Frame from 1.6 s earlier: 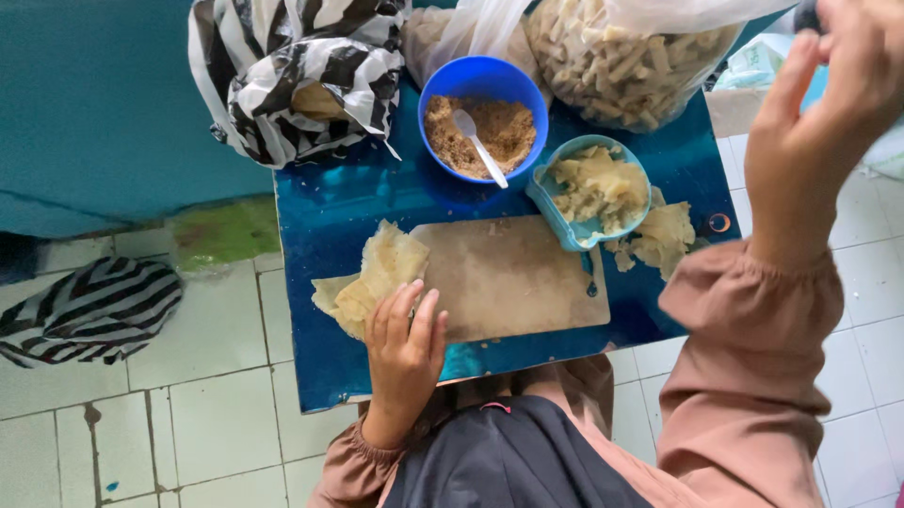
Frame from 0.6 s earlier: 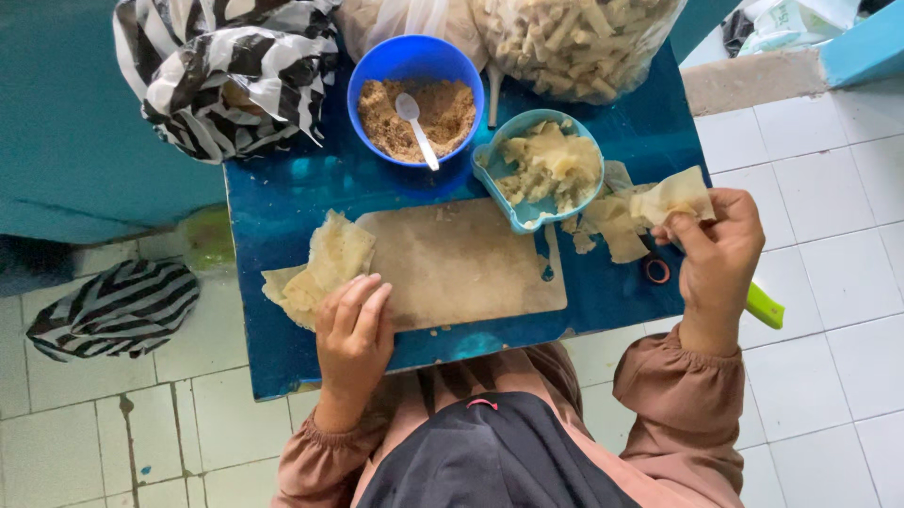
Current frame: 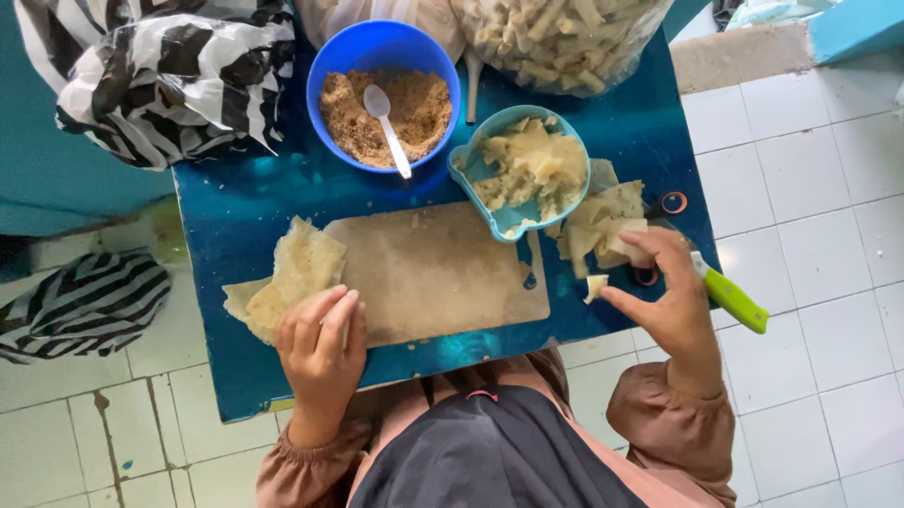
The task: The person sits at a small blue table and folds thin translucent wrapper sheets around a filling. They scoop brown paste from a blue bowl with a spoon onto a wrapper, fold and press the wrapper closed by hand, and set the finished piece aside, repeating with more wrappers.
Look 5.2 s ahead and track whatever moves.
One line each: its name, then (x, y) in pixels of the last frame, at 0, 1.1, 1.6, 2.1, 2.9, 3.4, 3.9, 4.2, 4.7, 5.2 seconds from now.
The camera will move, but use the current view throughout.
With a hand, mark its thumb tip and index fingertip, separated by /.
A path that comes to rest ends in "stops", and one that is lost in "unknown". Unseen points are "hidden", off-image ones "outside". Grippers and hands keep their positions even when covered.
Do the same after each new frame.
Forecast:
thin translucent wrapper sheet: (626, 237) (606, 217) (608, 203) (509, 276) (413, 262) (420, 272) (395, 285) (422, 284) (413, 273) (413, 273)
thin translucent wrapper sheet: hidden hidden hidden hidden hidden hidden (589, 249) (589, 249) (605, 263) (425, 297)
left hand: (360, 302)/(356, 293) (481, 307)/(481, 294) (473, 305)/(474, 293) (496, 305)/(492, 276) (392, 295)/(391, 265) (396, 307)/(399, 279) (393, 297)/(391, 283) (409, 282)/(409, 272) (403, 271)/(376, 234) (431, 305)/(449, 287)
right hand: (604, 291)/(627, 241) (592, 270)/(595, 250) (622, 195)/(629, 191) (550, 259)/(509, 255) (456, 285)/(440, 269) (453, 304)/(444, 280) (404, 281)/(402, 278) (510, 274)/(515, 266) (631, 268)/(623, 255) (449, 342)/(431, 329)

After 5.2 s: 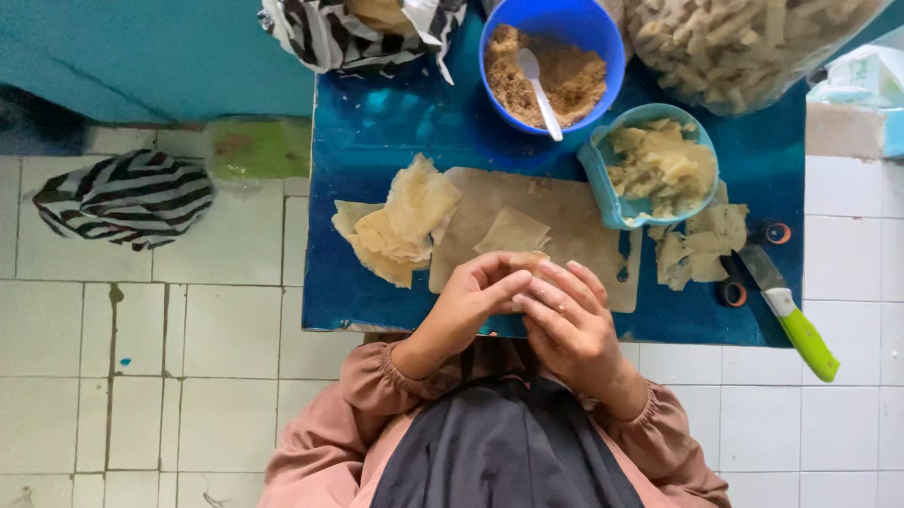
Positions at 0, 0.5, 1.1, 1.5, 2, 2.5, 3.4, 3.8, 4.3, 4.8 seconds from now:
white plastic spoon: (540, 92) (540, 92) (540, 92) (540, 92) (540, 92) (540, 92) (540, 92) (540, 92) (540, 92) (560, 53)
thin translucent wrapper sheet: (525, 262) (524, 306) (533, 302) (529, 271) (512, 247) stops
left hand: (518, 274)/(535, 263) (526, 303)/(533, 304) (530, 293)/(532, 286) (503, 267)/(500, 262) (497, 245)/(483, 239) (485, 242)/(475, 221) (490, 244)/(478, 236) (491, 244)/(481, 240) (493, 248)/(478, 243) (491, 239)/(483, 233)
right hand: (538, 311)/(528, 293) (562, 287)/(563, 280) (650, 272)/(648, 256) (552, 262)/(561, 229) (620, 243)/(635, 217) (618, 228)/(631, 221) (540, 248)/(502, 216) (571, 230)/(558, 196) (599, 214)/(617, 199) (583, 55)/(582, 47)

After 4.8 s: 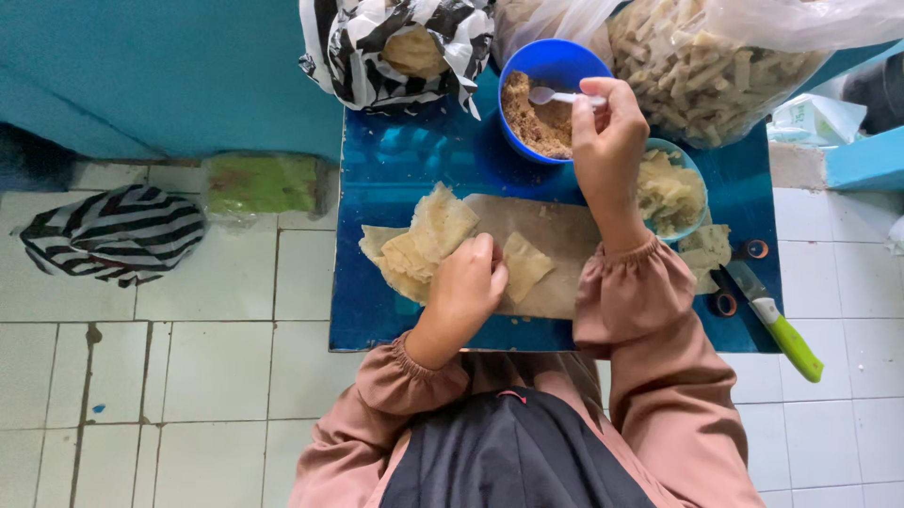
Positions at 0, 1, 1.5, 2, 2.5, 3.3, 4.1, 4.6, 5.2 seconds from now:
white plastic spoon: (562, 97) (580, 265) (537, 288) (589, 137) (557, 148) stops
left hand: (502, 262)/(494, 256) (500, 262)/(486, 259) (492, 265)/(485, 261) (508, 267)/(508, 265) (511, 273)/(513, 259) (509, 278)/(504, 272) (497, 273)/(496, 265) (505, 269)/(497, 266) (505, 263)/(498, 258)
right hand: (583, 99)/(581, 92) (635, 269)/(611, 259) (568, 329)/(560, 316) (588, 192)/(592, 170) (563, 246)/(569, 236) (528, 282)/(525, 266) (529, 276)/(526, 267) (522, 265)/(526, 260) (524, 266)/(524, 257)

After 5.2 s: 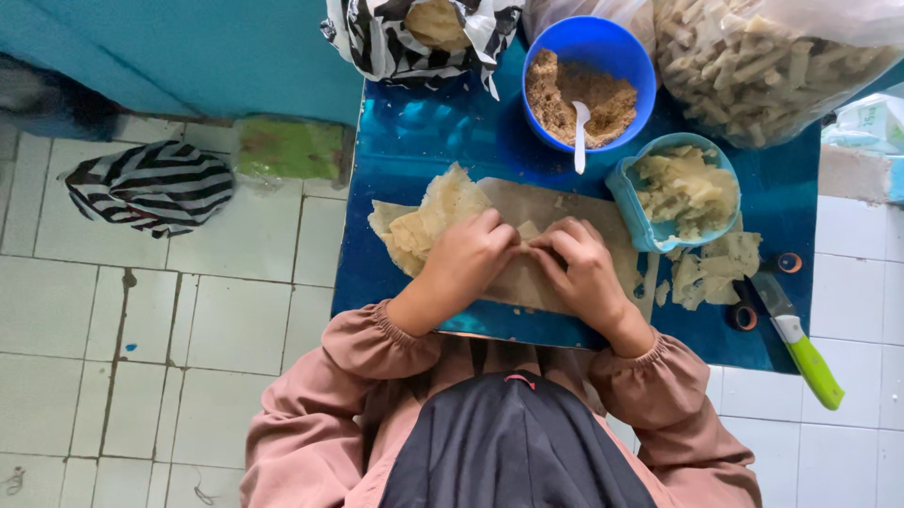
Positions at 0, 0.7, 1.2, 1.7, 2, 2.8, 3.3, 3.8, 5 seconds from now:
thin translucent wrapper sheet: (527, 240) (530, 231) (531, 216) hidden hidden hidden hidden hidden hidden
thin translucent wrapper sheet: (527, 243) (530, 231) (531, 216) hidden hidden hidden hidden hidden hidden
torn wrapper sheet with holes: hidden hidden (736, 254) (736, 254) (736, 254) (742, 252) (743, 257) (774, 272) (746, 257)
left hand: (516, 250)/(509, 245) (515, 249)/(523, 231) (515, 242)/(505, 188) (503, 260)/(487, 209) (498, 262)/(489, 216) (487, 259)/(489, 225) (486, 257)/(491, 229) (494, 267)/(505, 246) (588, 335)/(592, 285)
right hand: (535, 254)/(536, 246) (536, 240)/(537, 224) (543, 227)/(543, 209) outside (831, 227)/(822, 225) (771, 247)/(767, 238) (776, 245)/(767, 236) (803, 262)/(816, 251) (635, 314)/(637, 296)

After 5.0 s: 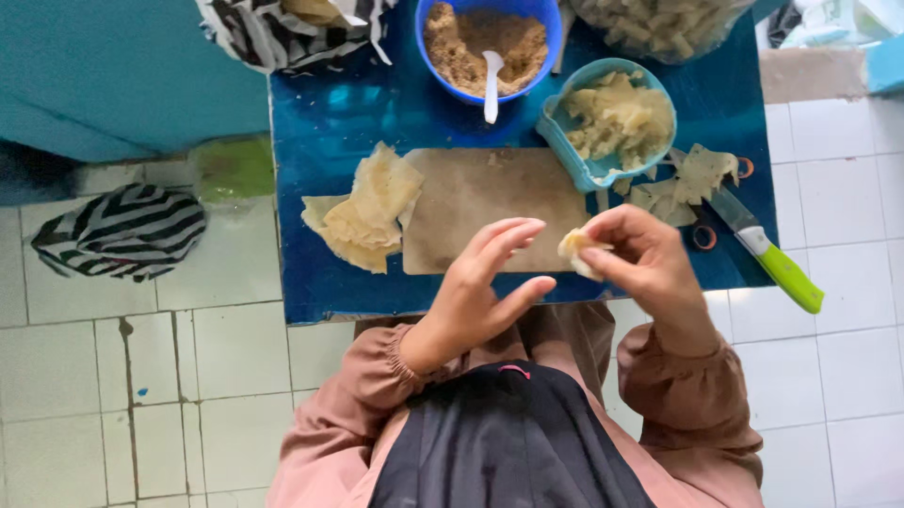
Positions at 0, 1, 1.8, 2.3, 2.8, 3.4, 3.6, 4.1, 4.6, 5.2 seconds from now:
thin translucent wrapper sheet: (384, 183) (391, 175) (464, 176) (461, 190) (427, 164) (469, 198) (469, 198) (469, 198) (463, 208) (473, 211)
left hand: (541, 286)/(533, 234) (396, 196)/(344, 163) (454, 182)/(470, 180) (453, 185)/(462, 178) (418, 161)/(430, 152) (467, 238)/(465, 189) (423, 192)/(410, 163) (443, 184)/(433, 176) (436, 208)/(431, 187) (438, 230)/(441, 211)
right hand: (593, 255)/(592, 236) (710, 181)/(702, 174) (480, 192)/(482, 174) (520, 211)/(517, 168) (507, 187)/(500, 177) (572, 200)/(573, 192) (567, 212)/(567, 205) (599, 219)/(598, 202) (495, 238)/(486, 223) (510, 226)/(513, 223)

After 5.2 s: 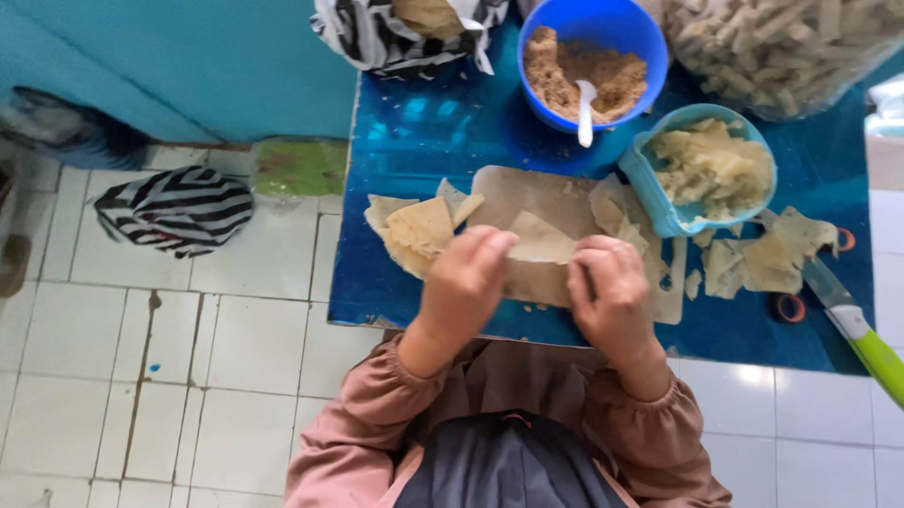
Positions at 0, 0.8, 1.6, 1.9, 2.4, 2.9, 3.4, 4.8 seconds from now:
thin translucent wrapper sheet: (540, 241) (668, 240) (646, 241) hidden hidden hidden hidden hidden
thin translucent wrapper sheet: (421, 227) (429, 223) (478, 205) (491, 213) (558, 246) (556, 246) (538, 259) (541, 233)
thin translucent wrapper sheet: hidden hidden hidden (564, 218) (624, 217) (624, 217) (624, 217) hidden
thin translucent wrapper sheet: hidden hidden hidden hidden hidden (562, 252) (596, 252) (677, 261)
left hand: (500, 255)/(509, 236) (422, 231)/(407, 205) (475, 228)/(470, 213) (476, 218)/(485, 215) (542, 254)/(545, 247) (551, 267)/(547, 257) (509, 265)/(511, 261) (537, 238)/(531, 228)
right hand: (574, 264)/(579, 261) (634, 250)/(637, 241) (506, 208)/(502, 203) (591, 209)/(583, 205) (594, 265)/(615, 238) (573, 263)/(569, 251) (633, 238)/(624, 234) (551, 231)/(542, 213)

